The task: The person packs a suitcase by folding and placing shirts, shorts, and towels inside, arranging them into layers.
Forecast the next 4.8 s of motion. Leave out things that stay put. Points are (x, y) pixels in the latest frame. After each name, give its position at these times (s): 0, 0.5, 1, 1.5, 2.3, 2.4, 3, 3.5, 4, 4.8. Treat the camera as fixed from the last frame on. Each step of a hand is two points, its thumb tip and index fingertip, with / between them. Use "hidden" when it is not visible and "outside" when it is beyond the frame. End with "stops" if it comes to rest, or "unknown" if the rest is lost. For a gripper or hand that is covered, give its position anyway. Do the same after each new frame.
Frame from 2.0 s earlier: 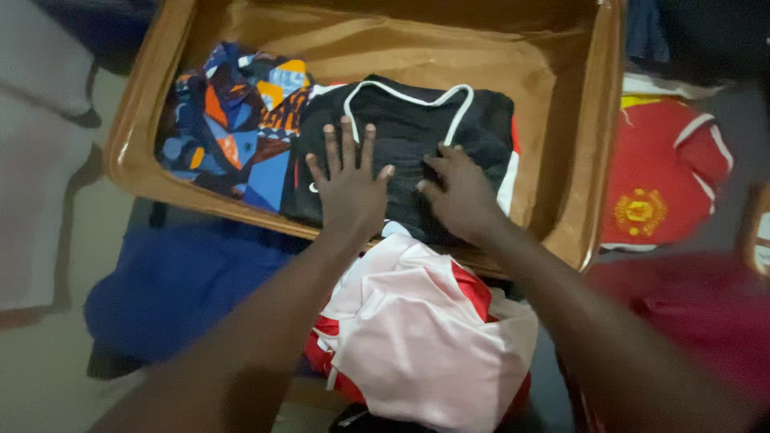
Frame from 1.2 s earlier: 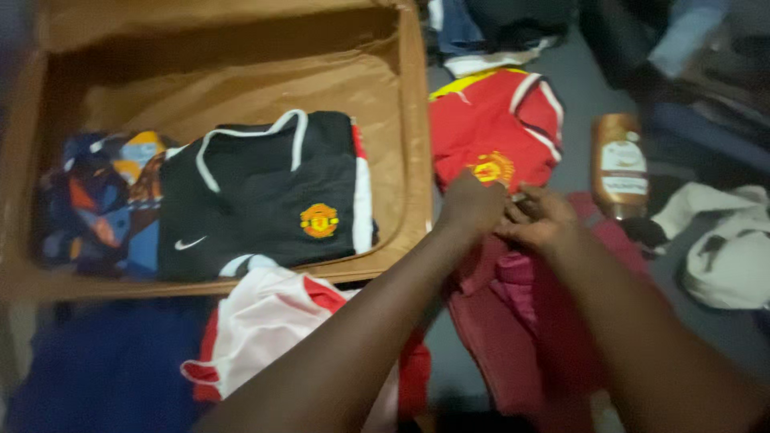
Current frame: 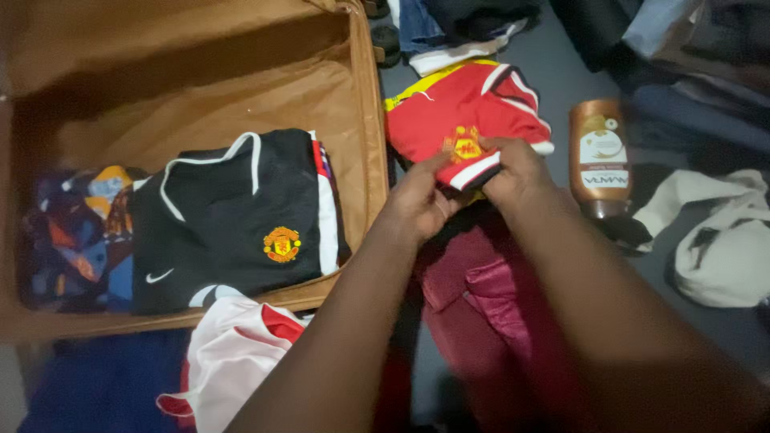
red Manchester United jersey: (467, 123) (459, 132) (465, 125) (472, 150) (244, 198) (214, 199) (234, 221) (232, 220) (232, 219) (210, 224)
left hand: (445, 148)/(463, 145) (381, 115)/(420, 95) (354, 90)/(387, 64) (348, 107)/(387, 100) (100, 214)/(140, 185) (64, 237)/(105, 201) (203, 264)/(155, 244) (168, 262)/(147, 261) (186, 258)/(172, 257) (233, 238)/(201, 210)
right hand: (480, 134)/(469, 128) (497, 131)/(478, 119) (538, 138)/(518, 132) (543, 144)/(519, 143) (305, 174)/(294, 162) (277, 174)/(269, 162) (284, 190)/(297, 180) (296, 182)/(330, 176) (300, 204)/(308, 196) (243, 226)/(246, 181)

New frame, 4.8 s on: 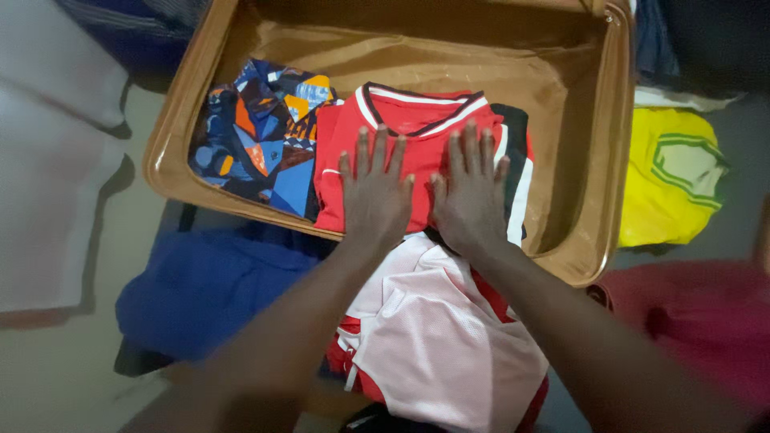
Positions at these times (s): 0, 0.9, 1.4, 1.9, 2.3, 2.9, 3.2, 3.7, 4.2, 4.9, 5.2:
red Manchester United jersey: (409, 159) (410, 176) (410, 176) (410, 176) (410, 176) (407, 186) (410, 189) (392, 188) (405, 179) stops
white shorts with red trim: (443, 337) (443, 337) (443, 337) (433, 369) (435, 361) stops
left hand: (412, 181)/(398, 139) (421, 209)/(414, 171) (521, 272)/(535, 254) (424, 279)/(411, 254) (403, 274)/(391, 268) (402, 251)/(413, 230) (399, 261)/(411, 248) (440, 257)/(434, 217) (482, 194)/(460, 187) (488, 166)/(479, 166) (409, 146)/(397, 145)
right hand: (433, 176)/(458, 134) (526, 194)/(522, 184) (695, 259)/(677, 250) (579, 256)/(576, 249) (465, 245)/(471, 252) (494, 218)/(500, 220) (497, 240)/(500, 238) (467, 251)/(480, 237) (507, 192)/(499, 196) (480, 174)/(472, 181) (478, 148)/(468, 163)

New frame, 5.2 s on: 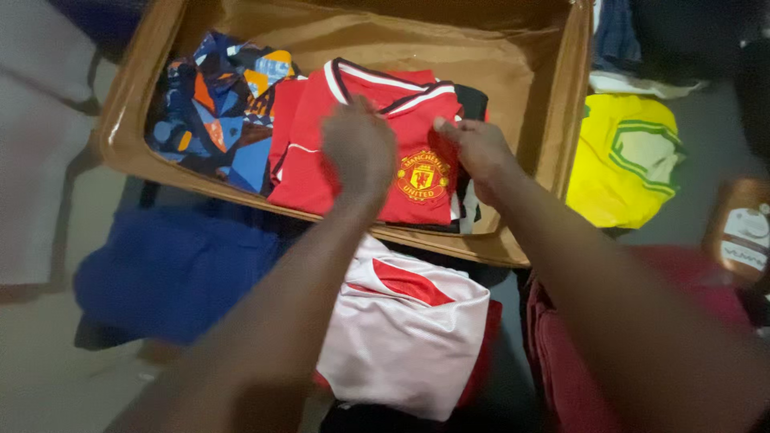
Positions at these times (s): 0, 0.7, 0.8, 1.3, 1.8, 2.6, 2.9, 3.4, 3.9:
red Manchester United jersey: (368, 147) (377, 148) (379, 147) (387, 152) (382, 151) (388, 154) (384, 151) (390, 148) (399, 145)
left hand: (374, 117)/(363, 117) (314, 129)/(275, 122) (322, 115)/(279, 114) (335, 122)/(307, 102) (325, 119)/(304, 105) (327, 96)/(297, 79) (342, 92)/(320, 77) (334, 88)/(299, 66) (397, 135)/(383, 97)
right hand: (444, 118)/(435, 135) (443, 123)/(445, 108) (445, 113)/(468, 97) (430, 118)/(436, 119) (421, 114)/(437, 103) (434, 126)/(467, 95) (441, 115)/(457, 115) (456, 109)/(475, 87) (429, 135)/(456, 98)

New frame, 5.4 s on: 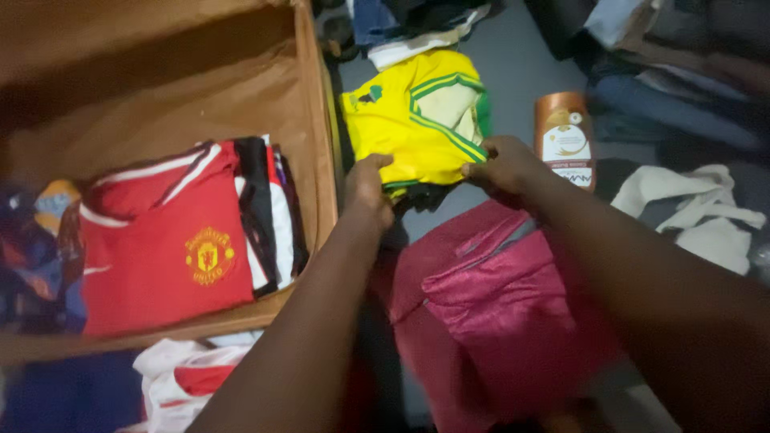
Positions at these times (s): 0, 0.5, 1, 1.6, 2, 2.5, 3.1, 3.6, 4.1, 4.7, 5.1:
yellow jersey with green collar: (415, 123) (428, 133) (448, 126) (443, 136) (442, 144) (227, 189) (2, 258) (78, 263) (48, 255) (106, 224) (132, 210)
left hand: (389, 155)/(388, 155) (405, 185)/(403, 182) (422, 156)/(431, 149) (394, 163)/(432, 160) (335, 154)/(393, 138) (115, 117)/(221, 112) outside (46, 270)/(47, 248) (69, 285)/(14, 249) (74, 184)/(54, 191) (67, 159)/(70, 167)
right hand: (466, 171)/(476, 169) (504, 150)/(525, 154) (538, 150)/(516, 158) (469, 136)/(465, 123) (466, 133)/(457, 101) (342, 150)/(326, 127) (115, 205)/(116, 184) (153, 218)/(158, 211) (144, 254)/(159, 212) (156, 212)/(170, 196) (176, 222)/(182, 184)

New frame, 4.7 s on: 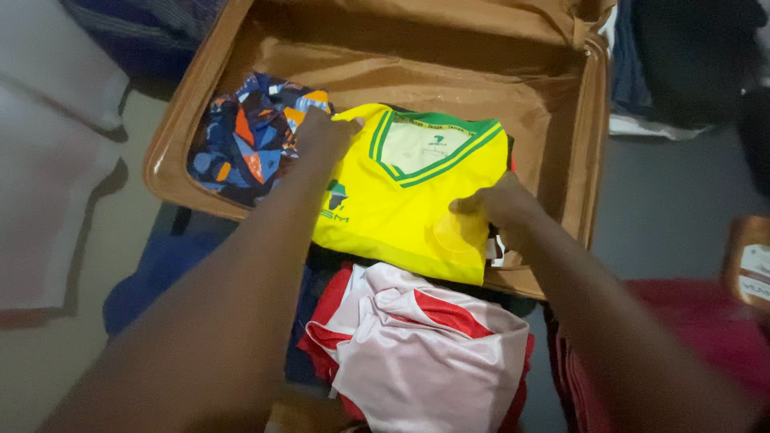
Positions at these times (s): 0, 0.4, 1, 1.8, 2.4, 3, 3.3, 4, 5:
yellow jersey with green collar: (409, 192) (413, 184) (408, 180) (414, 187) (410, 196) (416, 196) (417, 202) (414, 204) (392, 198)
left hand: (354, 125)/(328, 119) (342, 92)/(335, 99) (362, 120)/(349, 106) (414, 195)/(413, 157) (419, 219)/(416, 172) (419, 257)/(419, 202) (410, 271)/(417, 204) (400, 274)/(416, 208) (364, 246)/(357, 193)
right hand: (451, 204)/(457, 191) (443, 215)/(461, 181) (462, 152)/(484, 137) (428, 209)/(451, 170) (419, 240)/(451, 191) (421, 263)/(457, 207) (430, 276)/(455, 207) (436, 287)/(451, 210) (447, 275)/(448, 227)

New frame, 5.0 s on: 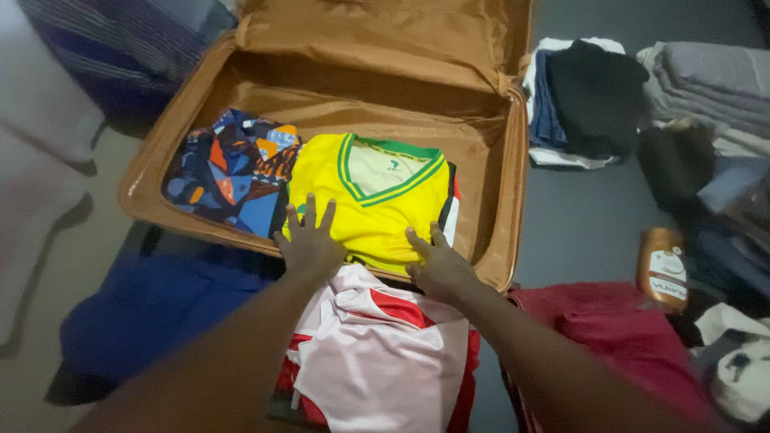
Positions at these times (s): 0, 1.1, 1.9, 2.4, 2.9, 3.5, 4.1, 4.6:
yellow jersey with green collar: (366, 202) (396, 275) stops
white shorts with red trim: (380, 355) (394, 381) (398, 375) (395, 374) (389, 365) (388, 389) (411, 400) (408, 383)
left hand: (337, 248)/(333, 201) (367, 417)/(354, 414) (363, 428)/(362, 415) (401, 422)/(396, 406) (350, 411)/(372, 394) outside/(382, 368) (250, 339)/(292, 337) (399, 359)/(417, 331)
right hand: (410, 270)/(411, 231) (420, 426)/(395, 385) outside outside/(399, 392) (432, 404)/(412, 377) (409, 429)/outside (448, 426)/(406, 425) (444, 424)/(404, 420)

